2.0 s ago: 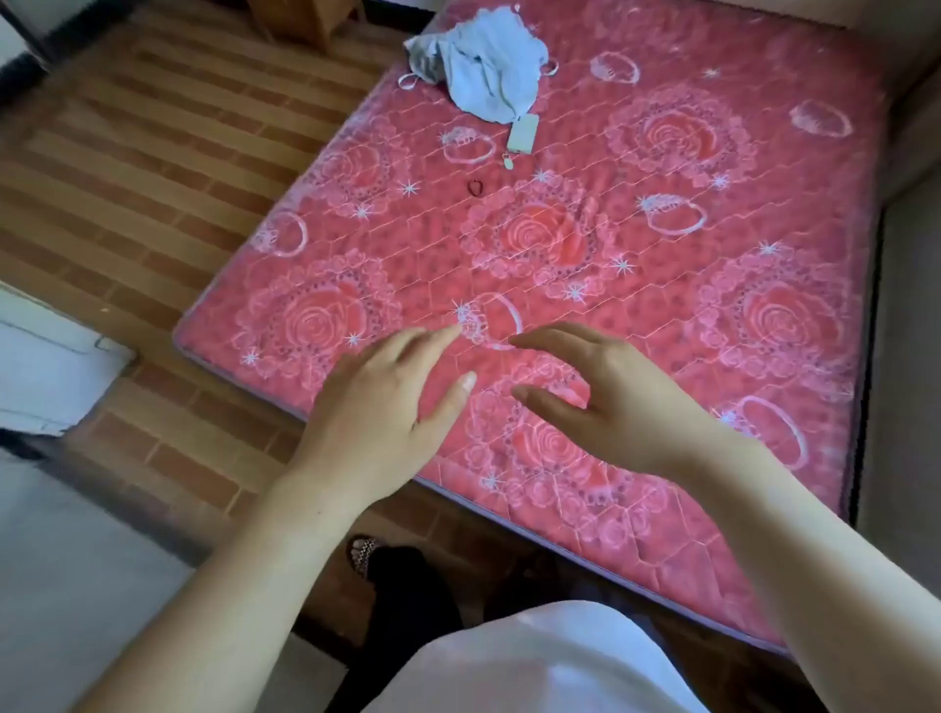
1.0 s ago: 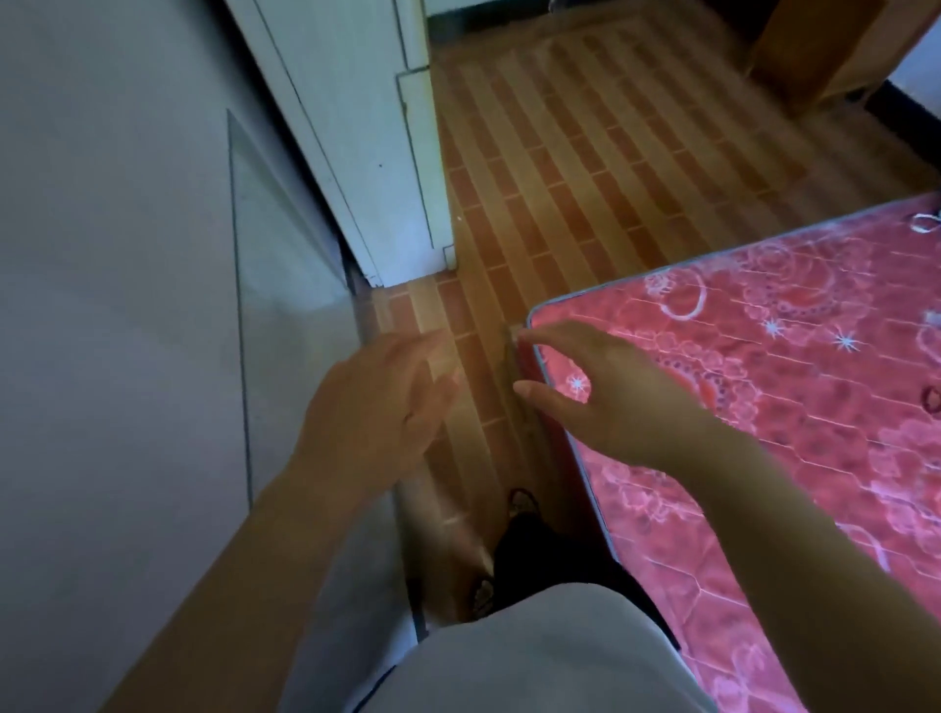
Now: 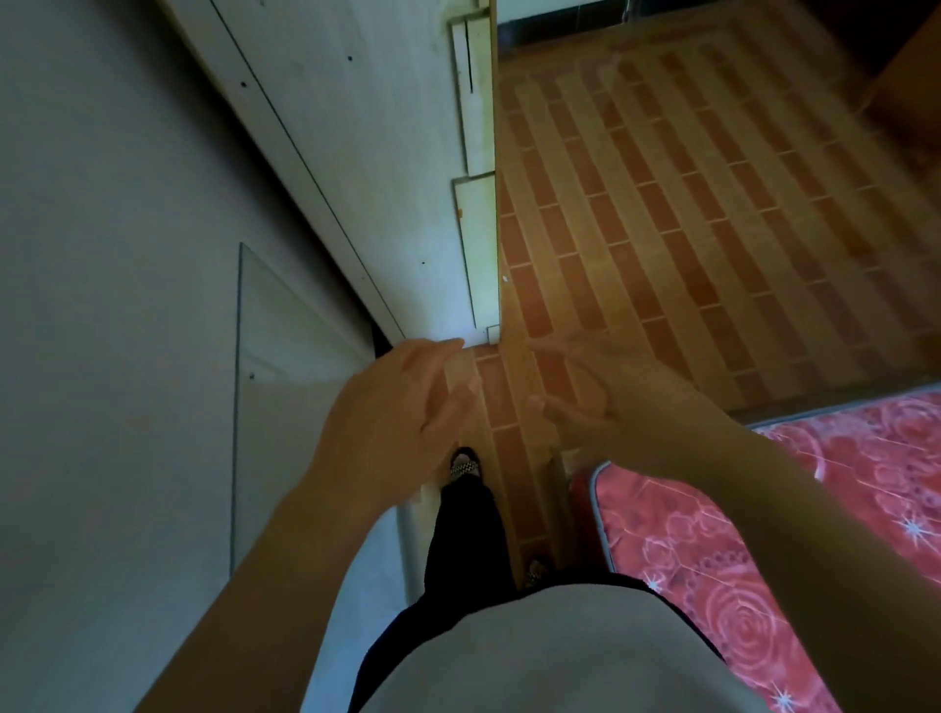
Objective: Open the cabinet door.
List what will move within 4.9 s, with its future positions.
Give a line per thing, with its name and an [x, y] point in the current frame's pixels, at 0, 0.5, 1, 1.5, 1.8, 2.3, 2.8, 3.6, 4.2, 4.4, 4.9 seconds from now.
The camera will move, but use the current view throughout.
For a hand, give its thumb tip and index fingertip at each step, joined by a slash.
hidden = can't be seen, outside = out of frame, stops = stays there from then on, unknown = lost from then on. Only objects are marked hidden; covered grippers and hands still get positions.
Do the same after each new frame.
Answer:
left hand: [476, 378]/[470, 337] [441, 136]/[446, 122] [479, 71]/[482, 72] outside outside outside outside outside outside outside outside
right hand: [533, 402]/[517, 339] [475, 181]/[489, 120] [501, 107]/[510, 61] outside outside outside outside outside outside outside outside

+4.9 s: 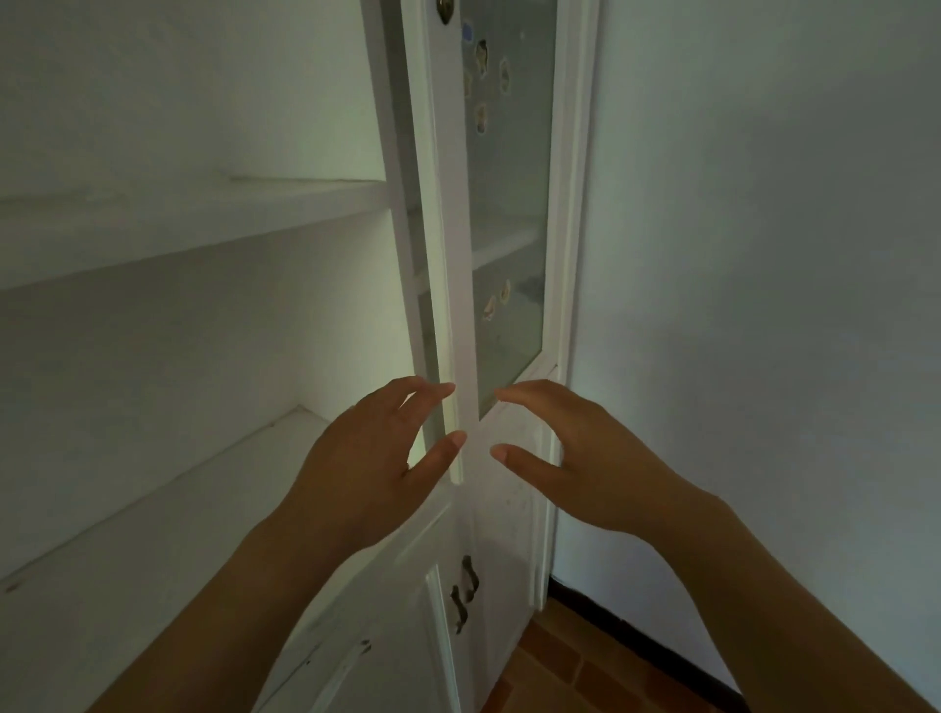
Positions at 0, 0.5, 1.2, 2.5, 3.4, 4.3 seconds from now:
white cabinet door with glass panel: [503, 206] [503, 206] [503, 206] outside outside outside
left hand: [464, 435]/[455, 378] [512, 316]/[474, 274] [520, 168]/[461, 118] outside outside outside
right hand: [492, 442]/[486, 384] [526, 311]/[502, 268] [511, 185]/[488, 129] outside outside outside

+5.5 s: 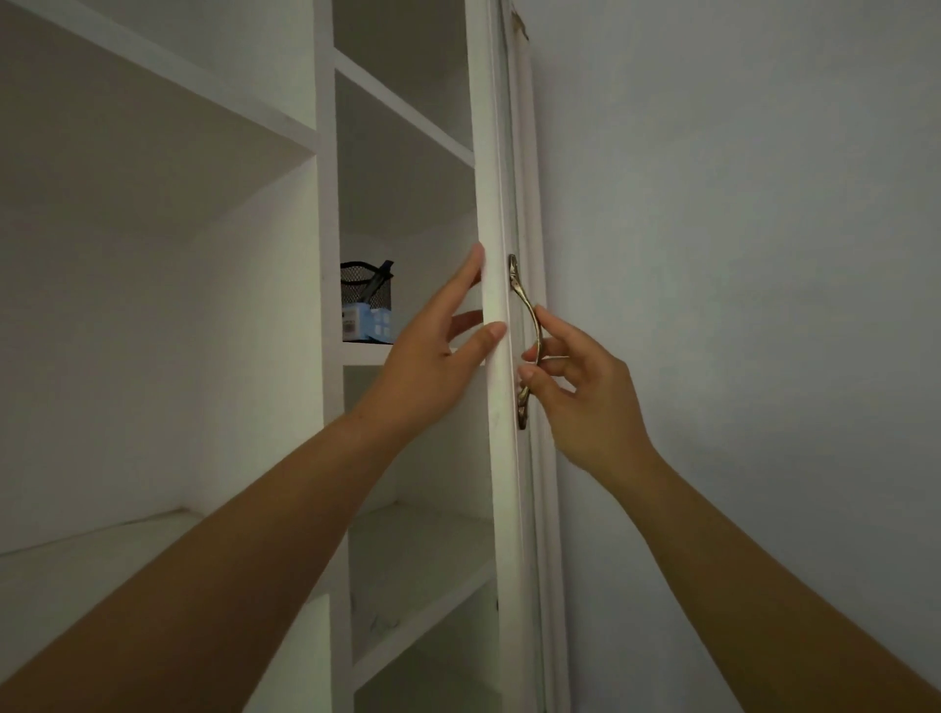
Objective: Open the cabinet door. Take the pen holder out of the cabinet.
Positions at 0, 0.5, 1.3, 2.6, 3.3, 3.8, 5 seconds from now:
white cabinet door with glass panel: [507, 353] [547, 379] [602, 416] [671, 376] [660, 378] [678, 377] [581, 215]
left hand: [503, 322]/[479, 240] [566, 317]/[542, 233] [684, 318]/[648, 242] [840, 382]/[805, 322] [816, 406]/[791, 348] [821, 405]/[803, 349] [613, 447]/[576, 402]
right hand: [518, 361]/[531, 303] [585, 457]/[585, 407] [670, 535]/[684, 466] [838, 523]/[845, 471] [814, 508]/[827, 460] [822, 512]/[835, 457] [636, 467]/[629, 428]

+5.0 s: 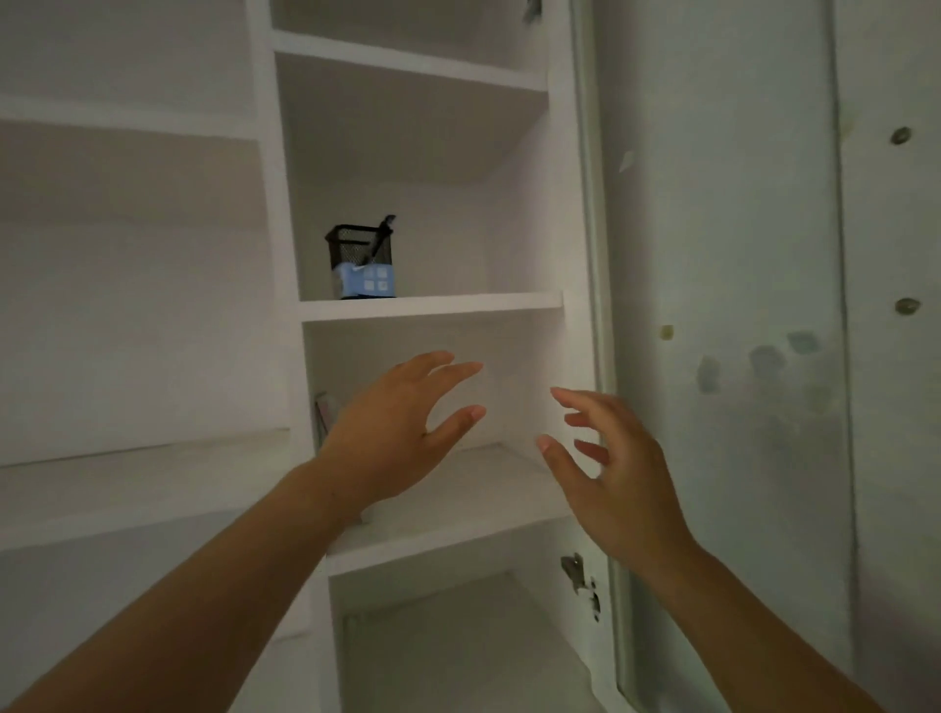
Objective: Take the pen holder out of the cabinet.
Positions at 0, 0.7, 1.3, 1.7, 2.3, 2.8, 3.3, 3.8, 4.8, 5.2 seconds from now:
black mesh pen holder with pens: [362, 263] [362, 263] [362, 263] [359, 269] [361, 271] [368, 267] [381, 256] [371, 364] outside outside
left hand: [483, 410]/[485, 354] [349, 313]/[349, 266] [327, 230]/[321, 181] [323, 239]/[319, 192] [320, 237]/[320, 194] [317, 237]/[319, 195] [315, 273]/[305, 222] [276, 354]/[277, 294] outside outside
right hand: [541, 438]/[549, 388] [385, 318]/[391, 278] [356, 251]/[363, 218] [341, 249]/[351, 211] [336, 256]/[346, 217] [348, 248]/[359, 211] [364, 238]/[370, 194] [356, 348]/[368, 299] outside/[335, 690] outside

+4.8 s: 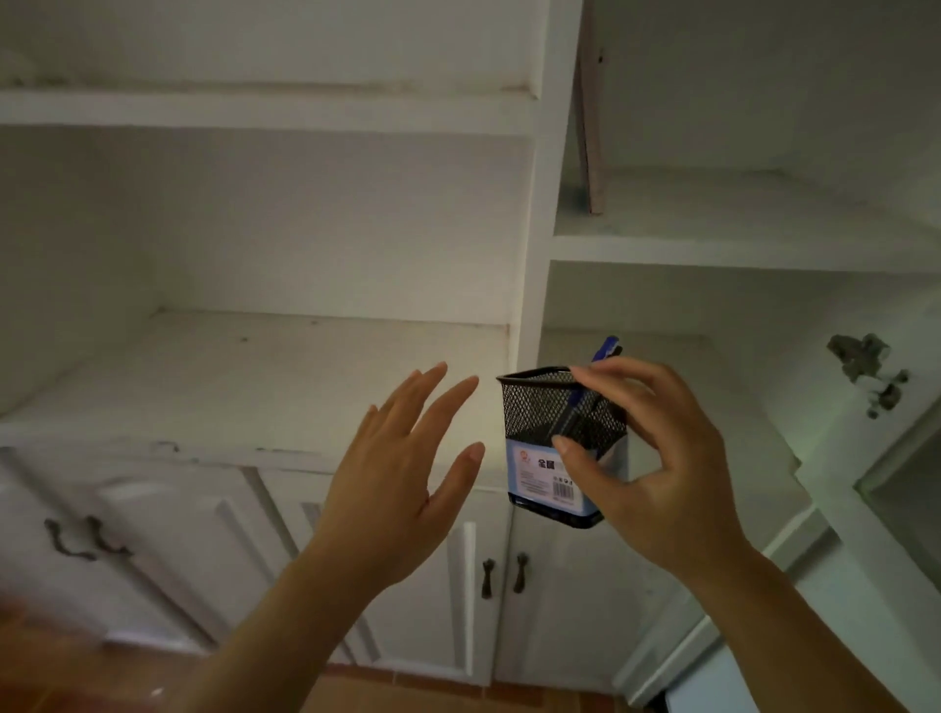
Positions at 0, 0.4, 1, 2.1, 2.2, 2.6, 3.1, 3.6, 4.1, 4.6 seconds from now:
black mesh pen holder with pens: [563, 447] [468, 561] outside hidden hidden hidden hidden hidden hidden hidden
left hand: [479, 445]/[472, 370] [371, 587]/[344, 503] outside unknown
right hand: [565, 433]/[577, 367] [463, 555]/[456, 485] outside unknown

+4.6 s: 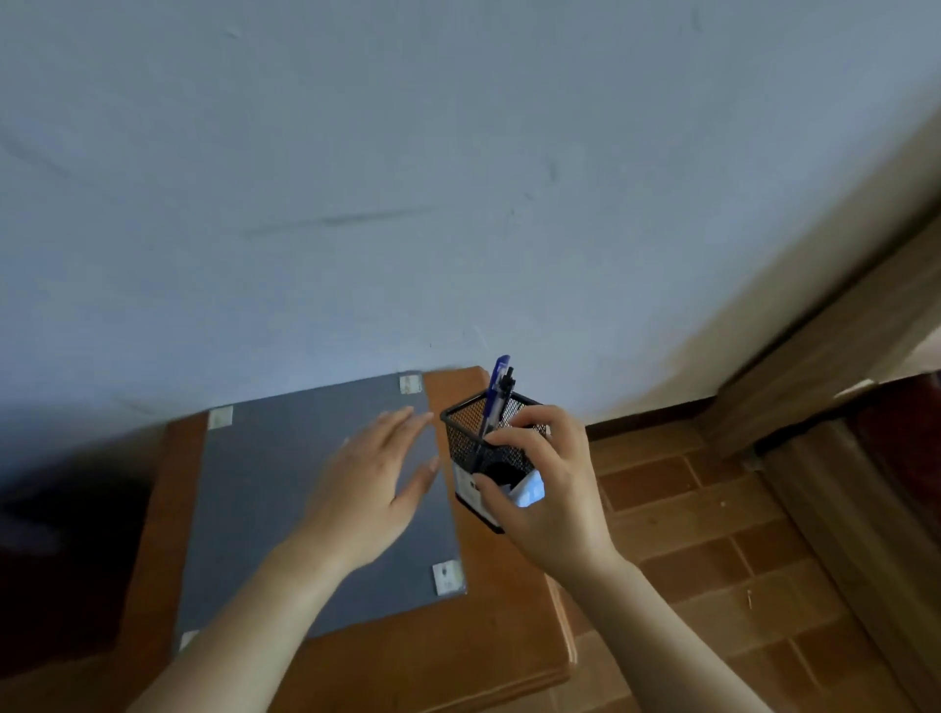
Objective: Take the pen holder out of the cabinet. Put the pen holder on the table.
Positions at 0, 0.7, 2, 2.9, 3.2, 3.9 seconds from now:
black mesh pen holder with pens: [497, 460] [486, 474] [471, 412] [462, 395] [458, 384] [454, 371]
left hand: [441, 461]/[434, 406] [426, 486]/[421, 444] [437, 454]/[433, 402] [427, 461]/[425, 423] stops
right hand: [478, 475]/[488, 435] [484, 490]/[483, 472] [481, 428]/[489, 393] [468, 418]/[457, 386] [463, 407]/[451, 376] [459, 394]/[449, 360]

